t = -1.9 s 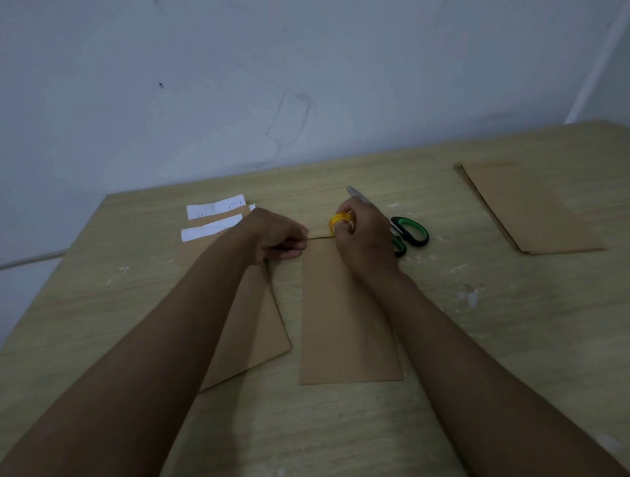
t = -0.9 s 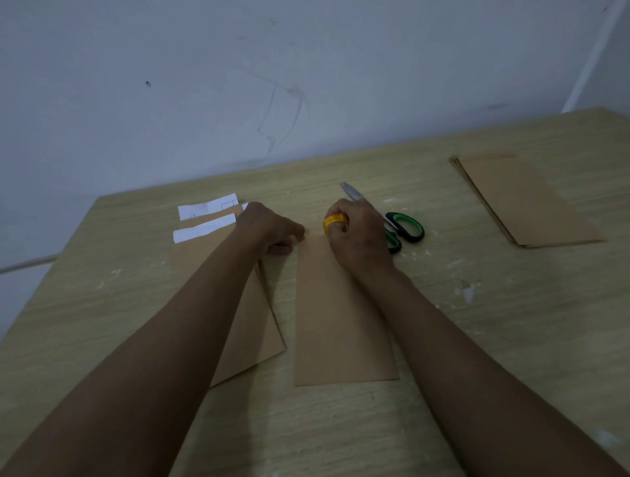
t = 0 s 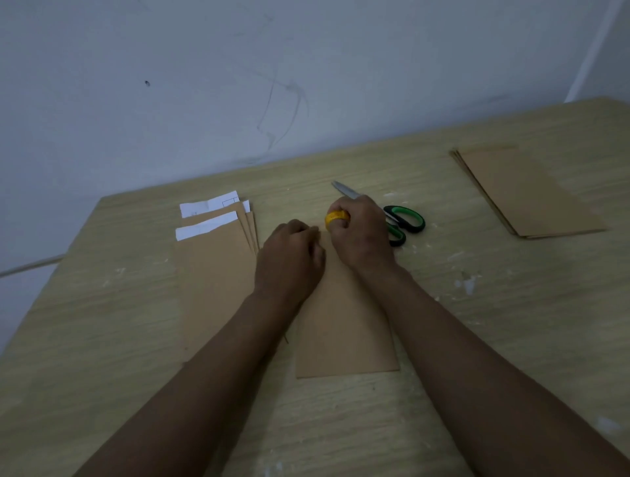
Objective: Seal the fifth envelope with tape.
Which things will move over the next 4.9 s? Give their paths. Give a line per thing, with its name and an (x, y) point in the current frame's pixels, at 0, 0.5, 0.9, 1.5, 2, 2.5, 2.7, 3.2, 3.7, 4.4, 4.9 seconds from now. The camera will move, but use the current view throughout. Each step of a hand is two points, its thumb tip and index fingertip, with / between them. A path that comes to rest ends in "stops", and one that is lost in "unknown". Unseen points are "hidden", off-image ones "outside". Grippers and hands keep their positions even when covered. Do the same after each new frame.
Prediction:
yellow tape roll: (337, 219) (348, 216) (347, 219) (355, 218) (357, 220) (358, 220) (357, 217) (370, 209) (369, 214) stops
brown envelope: (343, 303) (343, 302) (343, 302) (343, 302) (341, 302) (342, 301) (342, 301) (340, 301) (343, 301) (326, 298) (322, 298)
left hand: (316, 244)/(316, 236) (324, 243)/(316, 242) (333, 237)/(320, 244) (341, 245)/(329, 236) (339, 245)/(327, 252) (345, 247)/(332, 240) (346, 246)/(333, 234) (350, 245)/(334, 239) (356, 243)/(344, 239) (346, 242)/(339, 229) (349, 241)/(336, 239)
right hand: (341, 219)/(330, 214) (352, 219)/(341, 203) (350, 218)/(339, 211) (363, 221)/(349, 205) (360, 219)/(350, 207) (363, 217)/(351, 206) (360, 218)/(352, 202) (378, 211)/(371, 195) (375, 213)/(368, 203) (379, 215)/(368, 202) (371, 212)/(365, 201)

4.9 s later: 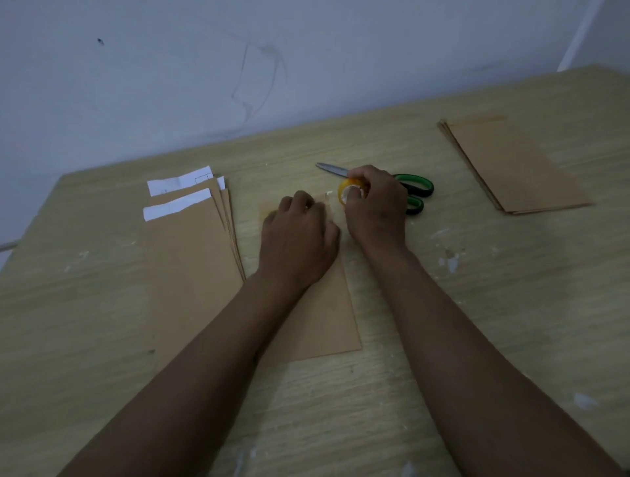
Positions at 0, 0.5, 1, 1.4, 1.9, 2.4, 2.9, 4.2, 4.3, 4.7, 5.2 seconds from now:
yellow tape roll: (350, 191) (348, 186) (343, 185) (346, 187) (346, 183) (341, 174) (331, 174) (301, 150) (296, 150) (284, 145) (281, 141)
green and black scissors: (399, 185) (399, 185) (399, 185) (399, 185) (399, 185) (399, 185) (399, 185) (359, 190) (356, 190) (351, 190) (337, 206)
brown envelope: (302, 279) (302, 279) (302, 279) (302, 279) (302, 279) (305, 280) (312, 250) stops
left hand: (329, 220)/(317, 218) (330, 221)/(324, 203) (329, 221)/(320, 212) (332, 219)/(325, 207) (339, 219)/(324, 208) (334, 217)/(324, 213) (333, 186)/(322, 163) (302, 157)/(295, 154) (299, 154)/(290, 152) (287, 150)/(279, 149) (286, 146)/(278, 145)
right hand: (353, 188)/(347, 176) (350, 182)/(348, 168) (345, 178)/(347, 170) (350, 181)/(350, 169) (351, 182)/(347, 168) (350, 171)/(341, 159) (343, 172)/(332, 156) (355, 192)/(373, 171) (352, 195)/(372, 164) (341, 204)/(361, 208) (331, 219)/(354, 216)

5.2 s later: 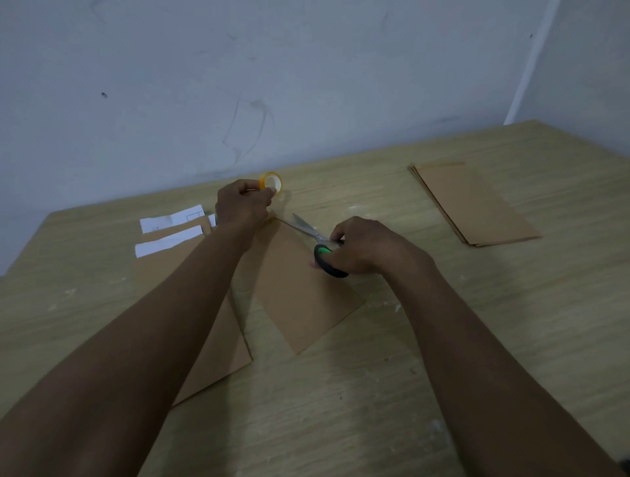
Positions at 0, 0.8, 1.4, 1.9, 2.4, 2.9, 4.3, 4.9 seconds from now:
green and black scissors: (322, 241) (307, 234) (306, 232) (339, 215) (327, 225) (342, 230) stops
left hand: (274, 187)/(267, 186) (275, 189)/(269, 190) (276, 183)/(272, 183) (274, 179)/(269, 182) (279, 182)/(274, 183) (284, 204)/(275, 192) (245, 197)/(247, 195) (255, 201)/(235, 201)
right hand: (316, 253)/(337, 249) (303, 246)/(315, 235) (298, 247)/(314, 238) (335, 222)/(352, 213) (320, 215)/(341, 220) (285, 186)/(277, 178) (272, 185)/(276, 180) (274, 185)/(278, 180)

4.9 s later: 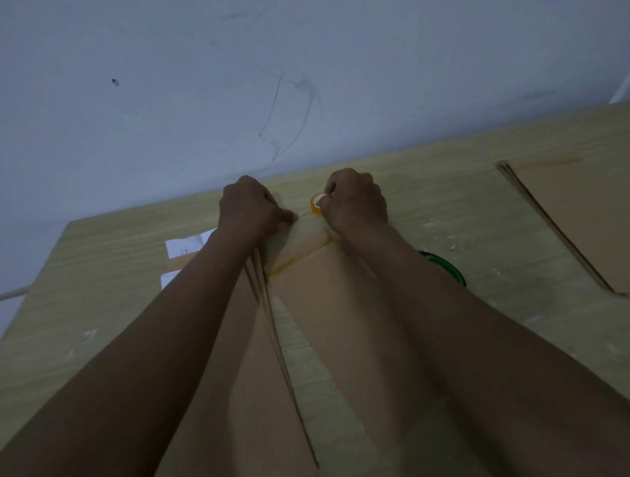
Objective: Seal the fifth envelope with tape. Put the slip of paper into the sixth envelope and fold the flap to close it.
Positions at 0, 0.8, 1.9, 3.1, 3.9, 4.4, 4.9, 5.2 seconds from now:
brown envelope: (355, 332) (354, 338) (589, 242) outside stops
brown envelope: (241, 376) (241, 376) (241, 376) (241, 376) (227, 397) (225, 396) (213, 417) (218, 428)
white paper slip: (169, 278) (169, 278) (169, 278) (169, 278) (169, 278) (169, 278) (193, 270) (209, 258)
left hand: (301, 214)/(276, 212) (299, 249)/(293, 252) (506, 193)/(463, 174) (391, 190)/(382, 172) (176, 303)/(151, 279) (174, 305)/(150, 280) (157, 291)/(136, 255) (158, 259)/(166, 260)
right hand: (325, 193)/(329, 186) (322, 240)/(319, 236) (562, 178)/(578, 152) (415, 186)/(412, 166) (196, 294)/(230, 255) (210, 289)/(232, 256) (221, 278)/(222, 236) (239, 253)/(222, 237)

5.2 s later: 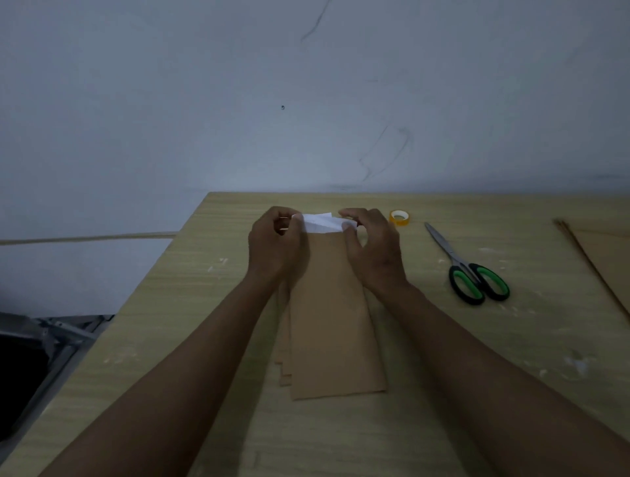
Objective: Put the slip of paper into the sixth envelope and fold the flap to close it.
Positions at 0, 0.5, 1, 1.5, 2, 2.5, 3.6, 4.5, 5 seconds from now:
brown envelope: (332, 310) (378, 304) (401, 304) (415, 314) (410, 308) (386, 300) (357, 265) (362, 270) (365, 268)
white paper slip: (326, 224) (362, 214) (371, 212) (365, 218) (357, 215) (351, 200) hidden hidden hidden
left hand: (295, 216)/(299, 218) (346, 206)/(347, 200) (357, 204)/(359, 208) (368, 196)/(370, 210) (363, 204)/(365, 207) (369, 193)/(362, 202) (365, 178)/(369, 186) (367, 163)/(373, 177) (368, 160)/(374, 173)
right hand: (348, 225)/(339, 212) (373, 208)/(371, 196) (384, 207)/(377, 193) (379, 212)/(388, 187) (385, 207)/(382, 196) (381, 191)/(376, 197) (378, 190)/(386, 200) (365, 186)/(373, 202) (361, 177)/(379, 200)

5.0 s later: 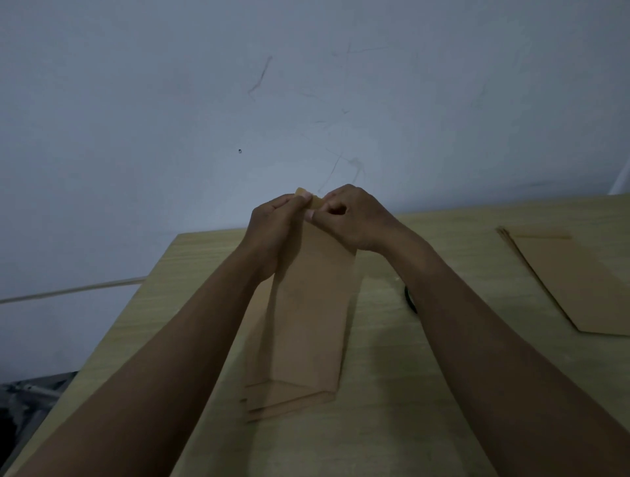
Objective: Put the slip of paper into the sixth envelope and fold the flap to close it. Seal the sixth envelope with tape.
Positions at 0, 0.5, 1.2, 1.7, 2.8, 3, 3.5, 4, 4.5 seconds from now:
yellow tape roll: (360, 242) (360, 242) (360, 242) (360, 242) (360, 242) (357, 240) (357, 236) (372, 224) (386, 239)
brown envelope: (311, 297) (317, 291) (351, 309) (381, 334) (403, 361) stops
left hand: (308, 197)/(316, 208) (297, 192)/(309, 202) (327, 220)/(325, 227) (333, 254)/(346, 249) (354, 243)/(345, 233) (352, 242)/(346, 224) (351, 244)/(346, 227) (349, 236)/(370, 235) (365, 251)/(368, 255)
right hand: (303, 213)/(324, 231) (317, 215)/(320, 214) (340, 217)/(347, 223) (391, 249)/(378, 245) (376, 236)/(380, 234) (363, 233)/(372, 229) (357, 230)/(360, 228) (375, 219)/(375, 215) (389, 234)/(389, 226)

